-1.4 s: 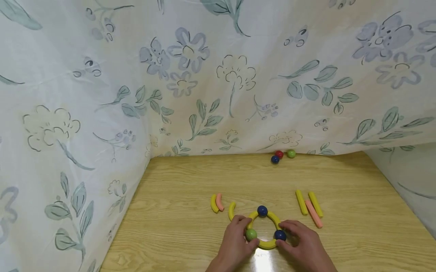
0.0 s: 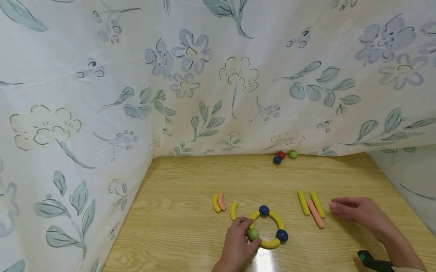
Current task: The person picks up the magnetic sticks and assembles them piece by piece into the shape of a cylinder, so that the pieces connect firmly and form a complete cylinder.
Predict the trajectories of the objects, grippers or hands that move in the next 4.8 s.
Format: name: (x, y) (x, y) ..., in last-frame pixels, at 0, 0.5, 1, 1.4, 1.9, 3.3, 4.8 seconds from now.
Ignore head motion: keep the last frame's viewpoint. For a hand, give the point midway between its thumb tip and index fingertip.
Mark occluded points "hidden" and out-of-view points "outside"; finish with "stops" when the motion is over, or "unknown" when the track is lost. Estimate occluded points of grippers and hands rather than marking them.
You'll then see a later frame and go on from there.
yellow magnetic ring with three balls: (267, 229) (267, 230) (267, 231) (267, 231) (267, 231) (267, 232) (276, 236)
straight yellow magnetic stick: (318, 205) (318, 205) (323, 208) (323, 198) (296, 192) (265, 205) (261, 214)
left hand: (259, 232) (259, 233) (260, 234) (260, 234) (260, 235) (260, 236) (265, 222)
right hand: (334, 203) (321, 205) (325, 209) (325, 197) (297, 195) (265, 206) (336, 210)

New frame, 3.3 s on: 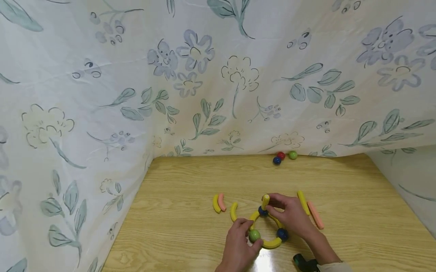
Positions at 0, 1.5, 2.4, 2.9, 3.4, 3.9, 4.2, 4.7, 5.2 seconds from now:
yellow magnetic ring with three balls: (267, 230) (275, 234) (275, 237) (275, 237) (275, 237) (276, 237) stops
straight yellow magnetic stick: (265, 202) (261, 212) (260, 221) stops
straight pink magnetic stick: (315, 215) (315, 215) (315, 215) (316, 215) (318, 210) (311, 199) (297, 204) (286, 212) (282, 208)
left hand: (260, 234) (265, 220) (263, 228) (262, 228) stops
right hand: (265, 204) (335, 209) (325, 211) (316, 214) (318, 208) (312, 198) (297, 205) (286, 213) (282, 209)

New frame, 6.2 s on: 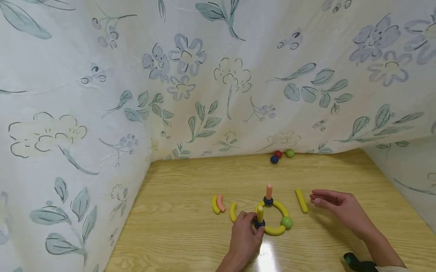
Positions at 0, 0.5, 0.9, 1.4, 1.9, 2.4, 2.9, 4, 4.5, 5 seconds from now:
yellow magnetic ring with three balls: (272, 217) (272, 216) (273, 215) (272, 221) (272, 220) (271, 219) (271, 219) (279, 222) (285, 224) (288, 224)
straight yellow magnetic stick: (260, 214) (261, 216) (261, 216) (261, 216) (261, 216) (261, 216) (261, 216) (273, 224) (282, 226) (288, 226)
straight pink magnetic stick: (269, 192) (267, 193) (267, 193) (267, 193) (267, 193) (267, 193) (267, 193) (270, 197) (276, 199) (281, 198)
straight yellow magnetic stick: (302, 200) (302, 200) (302, 200) (301, 207) (297, 202) (292, 204) (289, 214) (298, 214) (305, 214) (311, 212)
left hand: (263, 224) (263, 223) (264, 223) (264, 229) (263, 228) (264, 228) (264, 227) (276, 235) (274, 231) (235, 189)
right hand: (315, 196) (327, 198) (318, 196) (305, 204) (298, 201) (294, 203) (291, 216) (297, 223) (303, 223) (307, 222)

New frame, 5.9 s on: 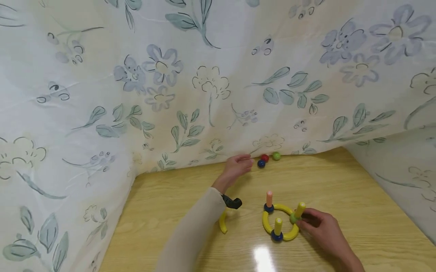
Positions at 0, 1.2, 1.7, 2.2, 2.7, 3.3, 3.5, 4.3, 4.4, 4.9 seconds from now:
yellow magnetic ring with three balls: (281, 222) (281, 222) (281, 222) (280, 222) (282, 219) (281, 218) (282, 218) (278, 213) (278, 214) (281, 218)
straight yellow magnetic stick: (278, 227) (278, 227) (278, 227) (278, 227) (278, 227) (278, 227) (284, 224) (293, 215) (294, 215) (300, 210)
straight pink magnetic stick: (269, 199) (269, 199) (269, 199) (269, 199) (269, 199) (269, 197) (268, 199) (264, 209) (264, 211) (274, 223)
straight yellow magnetic stick: (300, 210) (300, 210) (300, 210) (300, 210) (300, 210) (300, 210) (299, 204) (281, 190) (281, 190) (274, 193)
blue magnetic ball: (261, 164) (262, 160) (266, 170) (268, 187) (269, 185) (268, 186) (268, 187) (263, 199) (264, 201) (276, 214)
left hand: (254, 159) (266, 161) (271, 170) (274, 188) (274, 185) (274, 204) (274, 207) (269, 218) (270, 221) (277, 233)
right hand: (298, 218) (298, 218) (298, 217) (298, 218) (298, 214) (299, 213) (300, 209) (295, 222) (294, 223) (299, 218)

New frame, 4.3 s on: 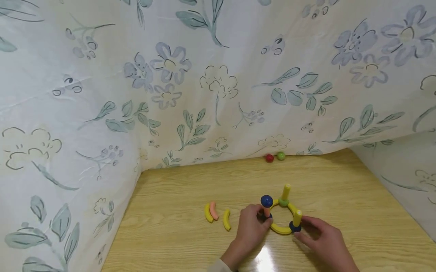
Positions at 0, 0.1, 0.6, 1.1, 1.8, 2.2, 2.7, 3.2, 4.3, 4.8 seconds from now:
straight yellow magnetic stick: (297, 218) (298, 219) (304, 214) stops
straight pink magnetic stick: (267, 211) (267, 214) (277, 226) (281, 228) stops
straight yellow magnetic stick: (285, 193) (285, 193) (278, 196) stops
blue magnetic ball: (266, 201) (267, 204) (279, 217) (284, 219) stops
red magnetic ball: (269, 158) (269, 158) (269, 158) (269, 158) (269, 158) (269, 158) (270, 158) (269, 159) (270, 174) (277, 186)
left hand: (272, 220) (273, 223) (280, 236) (272, 225) (244, 173) (262, 162) (273, 159) (274, 161) (275, 173) (284, 187)
right hand: (299, 226) (298, 226) (302, 222) stops

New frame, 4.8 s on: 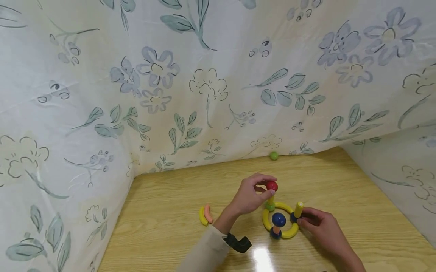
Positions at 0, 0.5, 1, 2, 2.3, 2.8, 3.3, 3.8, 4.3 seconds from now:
left hand: (278, 187) (277, 187) (275, 187) (274, 206) (273, 205) (260, 205) (210, 211) (190, 214) (201, 218)

